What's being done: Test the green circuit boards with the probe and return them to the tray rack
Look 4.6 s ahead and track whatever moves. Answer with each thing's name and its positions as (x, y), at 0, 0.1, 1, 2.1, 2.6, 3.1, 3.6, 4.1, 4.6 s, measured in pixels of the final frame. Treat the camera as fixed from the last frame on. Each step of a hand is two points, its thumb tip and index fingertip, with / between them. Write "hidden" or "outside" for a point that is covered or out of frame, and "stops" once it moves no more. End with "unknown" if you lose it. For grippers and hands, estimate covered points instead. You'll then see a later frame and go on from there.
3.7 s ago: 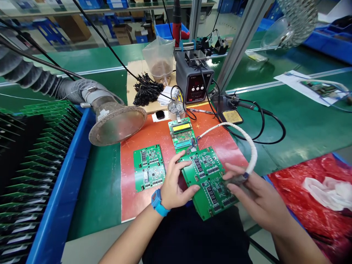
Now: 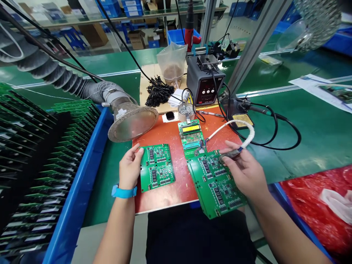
test probe with white cable: (233, 153) (232, 153) (230, 155) (229, 154) (227, 155) (228, 155) (247, 162) (247, 183) (245, 185)
left hand: (143, 148)/(140, 143) (143, 149)/(139, 144) (142, 152)/(138, 146) (163, 157)/(160, 146) (166, 159)/(164, 145) (204, 172)/(198, 152) (201, 171)/(191, 151) (200, 170)/(194, 153) (200, 170)/(195, 154)
right hand: (224, 158)/(224, 145) (223, 158)/(223, 144) (219, 159)/(218, 148) (218, 160)/(218, 147) (219, 160)/(218, 148) (219, 159)/(217, 149) (235, 166)/(236, 150) (237, 188)/(233, 172) (236, 189)/(231, 173)

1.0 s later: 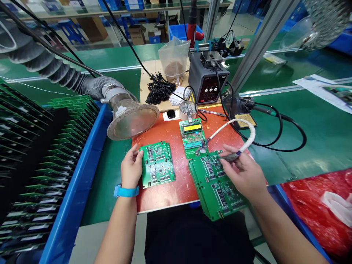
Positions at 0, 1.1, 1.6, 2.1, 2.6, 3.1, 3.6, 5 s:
test probe with white cable: (233, 156) (232, 155) (231, 156) (231, 156) (252, 164) (251, 186) (250, 188) (247, 185)
left hand: (142, 151)/(138, 144) (164, 156)/(161, 145) (167, 158)/(165, 144) (206, 173)/(200, 152) (203, 172)/(194, 151) (203, 171)/(196, 153) stops
right hand: (222, 160)/(221, 149) (221, 160)/(221, 147) (222, 161)/(221, 148) (222, 160)/(220, 149) (239, 168)/(241, 151) (240, 190)/(237, 174) (239, 191)/(235, 175) (238, 189)/(233, 176)

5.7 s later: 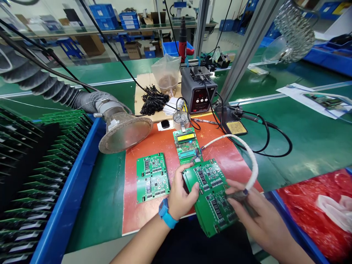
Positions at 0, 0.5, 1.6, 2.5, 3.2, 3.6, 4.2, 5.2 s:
test probe with white cable: (240, 195) (240, 195) (222, 164) (217, 166) (219, 166) (220, 165) (217, 165) (224, 167)
green circuit board: (211, 196) (211, 196) (150, 177) (152, 175) (154, 176) (154, 176) (151, 176) (151, 176)
left hand: (196, 182)/(190, 166) (195, 183)/(190, 167) (139, 165)/(131, 158) (139, 166)/(135, 160) (138, 166)/(136, 160) (134, 166)/(132, 160) (202, 205)/(203, 194) (209, 220)/(202, 194)
right hand: (233, 198)/(228, 187) (232, 198)/(227, 188) (215, 169)/(212, 157) (212, 171)/(207, 158) (211, 171)/(209, 163) (211, 171)/(209, 162) (212, 171)/(209, 159) (217, 173)/(215, 158)

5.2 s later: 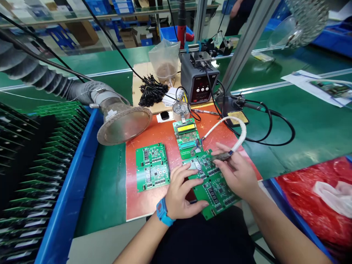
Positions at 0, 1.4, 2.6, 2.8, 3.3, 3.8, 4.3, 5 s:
test probe with white cable: (224, 155) (237, 184) (236, 184) (236, 184) (237, 183) (230, 154) (219, 157) (218, 156)
green circuit board: (212, 183) (211, 183) (210, 184) (210, 184) (211, 184) (156, 173) (153, 167) (150, 166)
left hand: (209, 206)/(202, 182) (193, 180)/(196, 165) (193, 178)/(185, 161) (193, 178)/(186, 161) (193, 179)/(185, 161) (136, 158)/(131, 148) (137, 155)/(135, 149) (135, 155)/(133, 149)
right hand: (218, 162)/(216, 147) (229, 189)/(225, 174) (229, 188)/(224, 173) (229, 188)/(224, 172) (230, 188)/(224, 174) (221, 158)/(219, 145) (214, 160)/(210, 147) (212, 161)/(209, 148)

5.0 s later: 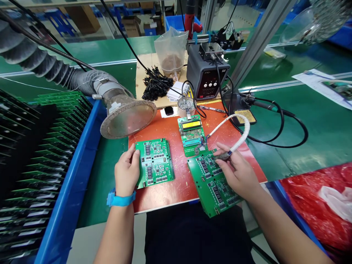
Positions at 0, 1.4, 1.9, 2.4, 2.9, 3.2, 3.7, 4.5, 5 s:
test probe with white cable: (224, 155) (222, 152) (222, 152) (222, 151) (222, 151) (222, 151) (223, 152) (243, 177) (244, 184)
left hand: (138, 150)/(135, 144) (139, 152)/(135, 144) (174, 174)/(174, 162) (212, 202)/(204, 172) (213, 202)/(205, 172) (211, 195)/(205, 176) (203, 182)/(205, 178) (204, 182)/(205, 174) (205, 182)/(205, 174)
right hand: (218, 160)/(215, 146) (217, 158)/(215, 155) (216, 156)/(214, 151) (217, 157)/(213, 150) (217, 157)/(214, 152) (217, 157)/(214, 151) (217, 158)/(214, 151) (233, 182)/(228, 167) (236, 187)/(231, 174)

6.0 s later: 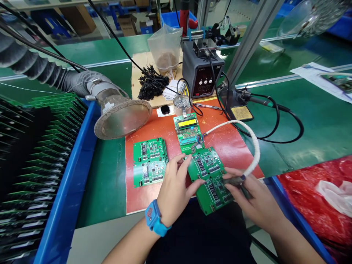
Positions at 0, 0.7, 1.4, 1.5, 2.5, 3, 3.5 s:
test probe with white cable: (237, 180) (237, 180) (237, 180) (237, 180) (223, 151) (220, 153) (219, 153)
green circuit board: (211, 180) (211, 180) (211, 180) (211, 180) (149, 165) stops
left hand: (201, 180)/(192, 156) (202, 181)/(187, 156) (203, 182)/(187, 156) (203, 182)/(187, 156) (134, 157)/(127, 148) stops
right hand: (228, 184)/(225, 171) (229, 184)/(225, 172) (228, 184)/(224, 171) (228, 184)/(225, 171) (215, 155)/(213, 143) (214, 157)/(211, 145) (211, 157)/(210, 147)

